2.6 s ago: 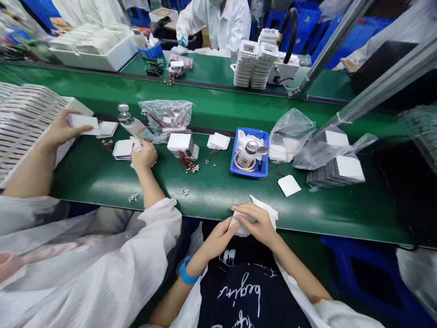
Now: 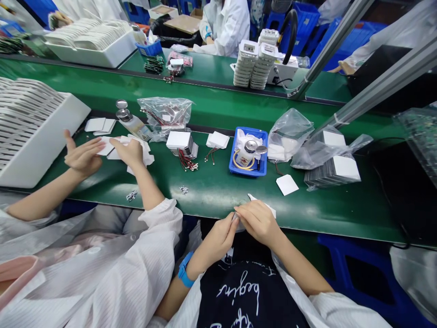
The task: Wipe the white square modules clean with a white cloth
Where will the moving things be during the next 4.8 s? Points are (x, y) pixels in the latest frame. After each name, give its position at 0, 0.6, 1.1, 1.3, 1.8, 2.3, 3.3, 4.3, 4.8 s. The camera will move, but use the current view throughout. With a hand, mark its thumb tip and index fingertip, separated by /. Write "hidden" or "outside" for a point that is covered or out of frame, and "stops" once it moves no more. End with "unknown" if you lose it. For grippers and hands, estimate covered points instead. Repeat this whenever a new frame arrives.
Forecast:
white square module: (238, 221) (239, 220) (238, 220) (238, 220) (237, 220) (237, 218) (240, 215) stops
left hand: (230, 215)/(234, 206) (103, 140)/(104, 144) (213, 199)/(217, 193) (246, 220)/(248, 215) (236, 214)/(236, 214) (238, 215)/(245, 215) stops
right hand: (240, 216)/(232, 211) (241, 213)/(233, 211) (240, 211)/(232, 210) (240, 212)/(232, 210) (238, 209)/(232, 209) (238, 209)/(232, 209) (243, 211)/(239, 214) stops

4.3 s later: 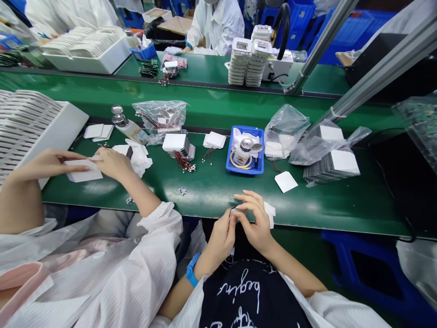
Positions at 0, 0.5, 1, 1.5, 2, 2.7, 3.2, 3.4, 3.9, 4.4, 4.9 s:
white square module: (236, 213) (236, 211) (236, 213) (236, 214) (237, 214) (238, 214) (238, 215) (240, 215) (239, 216) (214, 215) (213, 243)
thin white backing strip: hidden hidden hidden hidden hidden hidden hidden (247, 203) (261, 195) (268, 190) (182, 189)
left hand: (235, 214)/(241, 215) (236, 214)/(241, 213) (234, 214)/(242, 218) (237, 216)/(246, 215) (235, 215)/(243, 213) (236, 217)/(242, 222) (236, 216)/(243, 218) (236, 216)/(243, 219) (233, 216)/(238, 226) (204, 216)/(213, 214) (118, 172)/(134, 168)
right hand: (238, 211)/(237, 211) (239, 209)/(235, 213) (240, 208)/(237, 212) (240, 212)/(236, 212) (243, 210)/(237, 208) (240, 212)/(236, 212) (246, 206)/(243, 206) (253, 201)/(250, 202) (268, 194)/(265, 196) (272, 188)/(268, 191) (182, 188)/(187, 190)

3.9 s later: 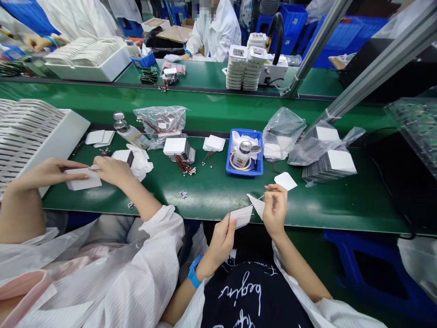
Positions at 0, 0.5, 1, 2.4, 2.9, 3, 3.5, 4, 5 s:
white square module: (240, 217) (216, 216) (215, 245) (214, 231) (231, 207) stops
white cloth: (259, 207) (259, 207) (259, 207) (257, 215) (250, 201) (245, 199) (232, 196) stops
thin white backing strip: (262, 196) (268, 190) (183, 192) hidden hidden hidden hidden hidden hidden
left hand: (235, 217)/(239, 227) (206, 218)/(215, 216) (122, 176)/(137, 173) (119, 169)/(119, 158) (226, 202)/(227, 192) (226, 203)/(225, 193) (226, 204)/(224, 199) stops
right hand: (268, 194)/(265, 196) (271, 188)/(268, 192) (183, 191)/(188, 193) (255, 191)/(254, 193) (245, 198)/(245, 199) (241, 198)/(240, 200) (229, 197)/(228, 199) stops

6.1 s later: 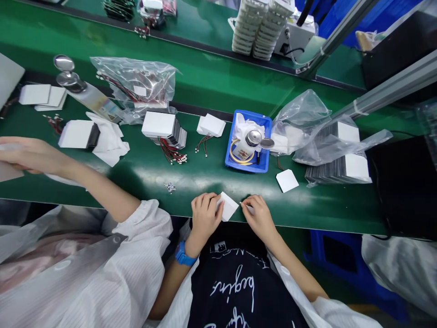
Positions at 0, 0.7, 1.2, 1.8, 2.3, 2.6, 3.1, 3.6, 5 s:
white cloth: (249, 209) (247, 210) (247, 209) (248, 210) (247, 209) (247, 210) (248, 214) (246, 210) (246, 220)

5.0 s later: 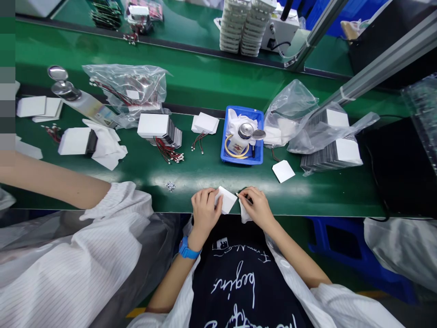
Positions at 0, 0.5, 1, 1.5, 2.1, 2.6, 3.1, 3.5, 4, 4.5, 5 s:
white square module: (227, 200) (225, 200) (224, 202) (224, 202) (223, 200) (224, 200) (223, 201) (223, 205) (242, 225) (263, 250) (240, 240)
white cloth: (245, 211) (244, 205) (238, 208) (239, 209) (252, 198) (250, 194) (250, 189) stops
left hand: (220, 197)/(218, 192) (219, 197)/(218, 192) (219, 197)/(218, 192) (219, 197)/(218, 192) (216, 198)/(217, 196) (216, 198)/(218, 188) (216, 199)/(218, 195) (218, 206)/(217, 197) (240, 228)/(241, 212) (258, 254)/(268, 241) (236, 228)/(242, 218)
right hand: (239, 195)/(238, 199) (239, 185)/(238, 188) (221, 185)/(221, 188) (220, 186)/(220, 189) (247, 183)/(248, 185) (258, 184)/(252, 183) (228, 210)/(227, 196) (231, 200)/(227, 201) (255, 217)/(249, 217) (280, 243)/(274, 246) (257, 245)/(251, 236)

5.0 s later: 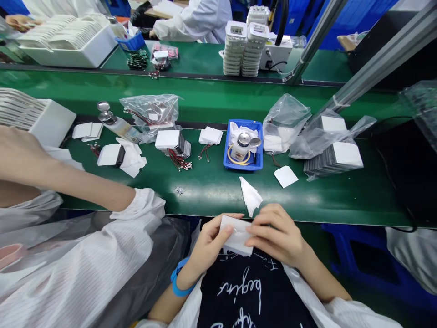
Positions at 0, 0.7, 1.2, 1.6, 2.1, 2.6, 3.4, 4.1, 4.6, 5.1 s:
white square module: (237, 235) (217, 227) (231, 205) (232, 207) (231, 207) (231, 207) (228, 204) (246, 238) (233, 209) (233, 209)
white cloth: (251, 196) (248, 199) (249, 208) (247, 212) (246, 212) (246, 213) (246, 209) (254, 213) (252, 211) (250, 212)
left hand: (233, 224)/(241, 217) (214, 220)/(219, 212) (229, 201)/(229, 193) (231, 202)/(227, 195) (231, 201)/(226, 195) (230, 202)/(227, 198) (225, 200)/(226, 198) (242, 226)/(241, 218) (232, 203)/(234, 200) (232, 203)/(232, 199)
right hand: (251, 239)/(246, 230) (244, 183)/(242, 186) (238, 191)/(238, 192) (231, 193)/(230, 195) (231, 192)/(229, 195) (231, 191)/(230, 194) (236, 191)/(236, 192) (253, 209)/(252, 210) (239, 194)/(237, 197) (237, 195)/(235, 197)

